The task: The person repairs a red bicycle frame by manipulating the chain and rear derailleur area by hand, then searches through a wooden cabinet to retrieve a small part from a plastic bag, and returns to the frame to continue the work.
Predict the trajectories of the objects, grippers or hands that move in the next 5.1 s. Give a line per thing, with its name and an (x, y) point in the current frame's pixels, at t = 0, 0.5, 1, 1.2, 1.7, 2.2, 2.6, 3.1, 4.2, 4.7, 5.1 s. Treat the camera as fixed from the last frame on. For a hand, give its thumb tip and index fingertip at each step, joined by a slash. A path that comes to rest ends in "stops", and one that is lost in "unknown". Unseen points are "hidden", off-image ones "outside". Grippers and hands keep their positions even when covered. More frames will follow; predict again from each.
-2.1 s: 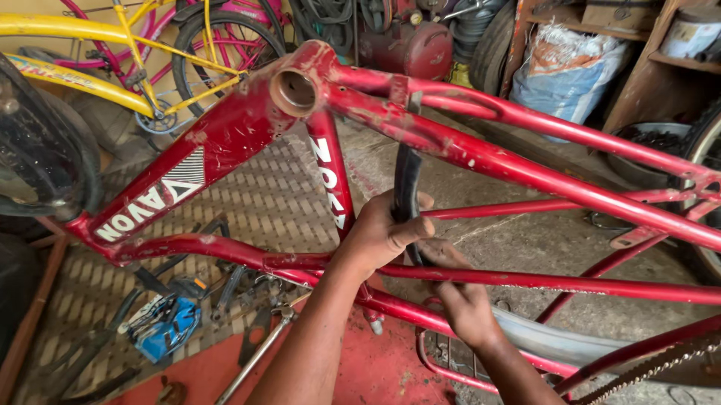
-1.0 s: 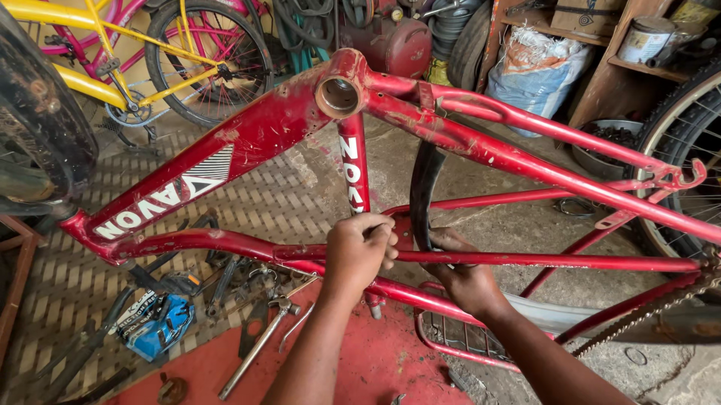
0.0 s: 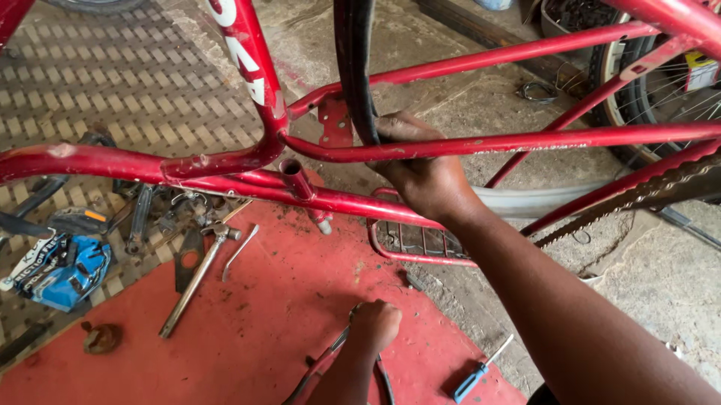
left hand: (388, 320)/(387, 325) (394, 255)/(395, 250) (343, 118)/(343, 114) (342, 123)/(344, 118) (341, 131)/(339, 125) (341, 133)/(334, 123) (339, 132)/(336, 123) (332, 129)/(338, 129) (325, 129)/(334, 126) (330, 120)/(333, 126) (338, 123)/(337, 120)

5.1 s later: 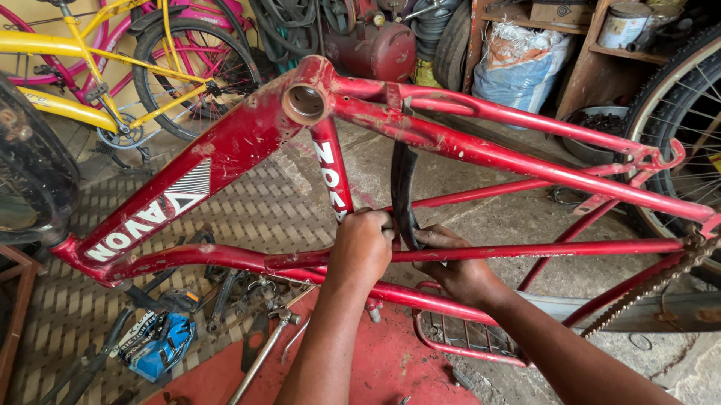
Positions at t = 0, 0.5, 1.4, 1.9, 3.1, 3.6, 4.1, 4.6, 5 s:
left hand: (391, 231)/(390, 229) (392, 233)/(390, 229) (389, 231)/(386, 221) (391, 232)/(387, 221) (391, 227)/(388, 217) (391, 231)/(387, 218) (390, 235)/(387, 224) (391, 231)/(392, 223) (385, 212)/(389, 207)
right hand: (419, 267)/(407, 238) (419, 267)/(408, 242) (417, 266)/(407, 243) (418, 266)/(407, 245) (416, 266)/(406, 231) (416, 266)/(406, 231) (416, 267)/(408, 233) (417, 264)/(407, 231) (421, 290)/(416, 244)

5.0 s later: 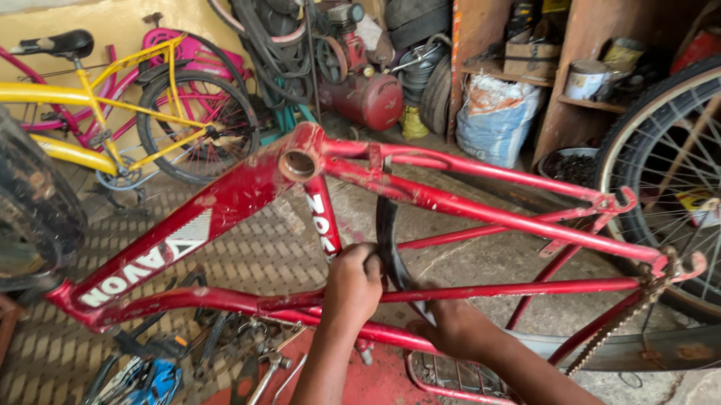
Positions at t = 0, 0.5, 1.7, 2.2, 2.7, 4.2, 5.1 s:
black and grey bicycle mudguard: (400, 276) (397, 268) (386, 288) hidden hidden hidden hidden
left hand: (375, 254)/(378, 249) (373, 179)/(375, 173) (331, 258)/(348, 236) (283, 336)/(284, 345) (305, 278)/(307, 252) (556, 43)/(519, 40) unknown
right hand: (411, 329)/(405, 284) (405, 161)/(395, 125) (401, 163)/(387, 140) unknown

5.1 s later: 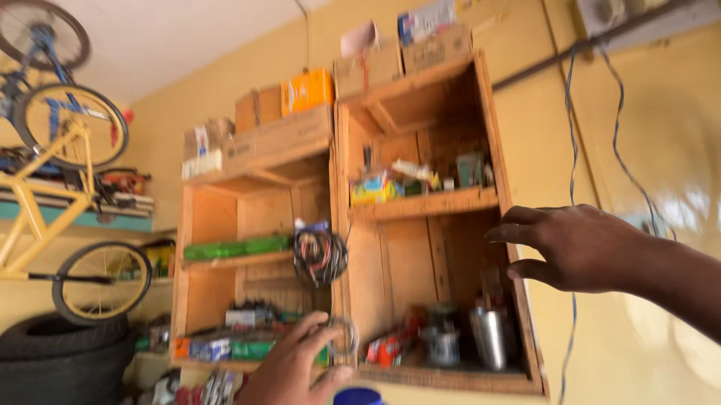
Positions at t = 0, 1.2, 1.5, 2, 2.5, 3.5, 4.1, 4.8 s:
clear plastic bag: hidden hidden hidden hidden (419, 135) (397, 272) (440, 377) outside
metal bicycle brake caliper: hidden hidden hidden hidden hidden (406, 295) outside outside
left hand: (346, 369)/(339, 328) (409, 236)/(393, 197) (398, 221)/(402, 209) (408, 210)/(411, 201) (405, 212)/(409, 203) (391, 293)/(399, 278) (377, 383)/(401, 371) outside
right hand: (508, 275)/(493, 245) (413, 167)/(414, 156) (389, 163)/(399, 156) (406, 155)/(422, 153) (432, 130)/(441, 125) (431, 258)/(436, 261) (441, 335)/(448, 343) (524, 400)/(507, 395)

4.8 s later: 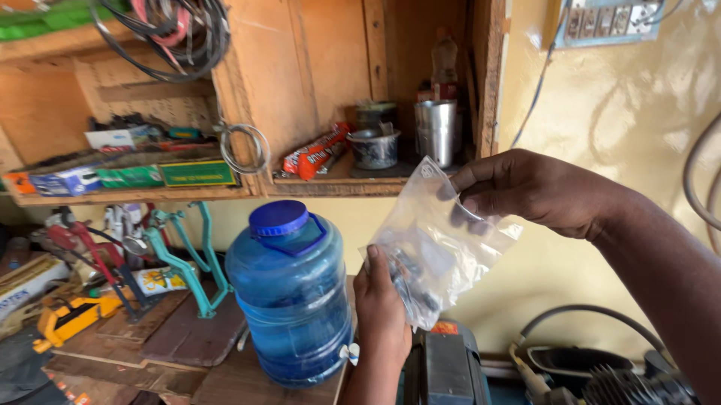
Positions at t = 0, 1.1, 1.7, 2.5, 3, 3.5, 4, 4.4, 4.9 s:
clear plastic bag: (439, 242) (417, 295) (417, 303) (439, 307) (420, 294) (429, 248) (370, 135) (357, 108) (353, 122)
metal bicycle brake caliper: (408, 281) hidden (392, 310) (431, 304) (454, 285) (457, 205) (476, 62) (463, 204) (454, 287)
left hand: (371, 249)/(399, 243) (382, 273)/(385, 273) (361, 273)/(386, 275) (399, 285)/(416, 299) (368, 285)/(377, 278) (443, 295)/(422, 263) (362, 163)/(351, 142) (368, 157)/(361, 153) (468, 294)/(452, 256)
right hand: (468, 201)/(447, 194) (442, 245)/(442, 238) (445, 302)/(429, 261) (442, 312)/(446, 304) (473, 284)/(466, 271) (473, 197)/(487, 181) (483, 75)/(512, 46) (480, 199)/(486, 185) (477, 281)/(474, 260)

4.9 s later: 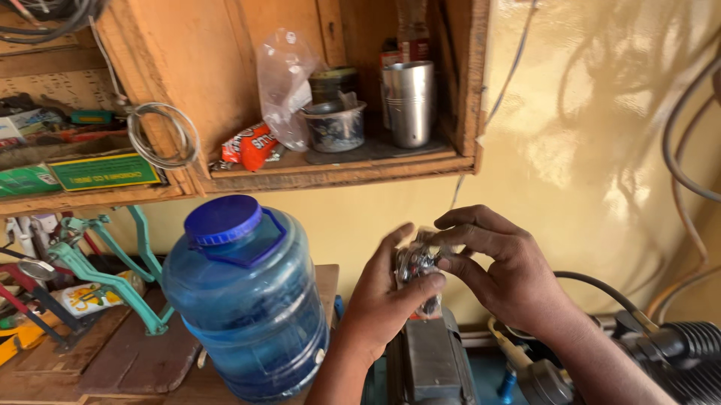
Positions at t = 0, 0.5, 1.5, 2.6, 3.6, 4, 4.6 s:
metal bicycle brake caliper: (417, 268) (470, 296) (487, 305) (614, 295) outside hidden hidden
left hand: (433, 272)/(412, 232) (501, 321)/(478, 268) (469, 289)/(474, 268) (597, 302)/(595, 270) (663, 351)/(667, 346) (533, 355)/(537, 345) outside
right hand: (441, 259)/(435, 236) (586, 197)/(571, 196) (516, 264)/(502, 279) (646, 319)/(639, 303) outside outside outside

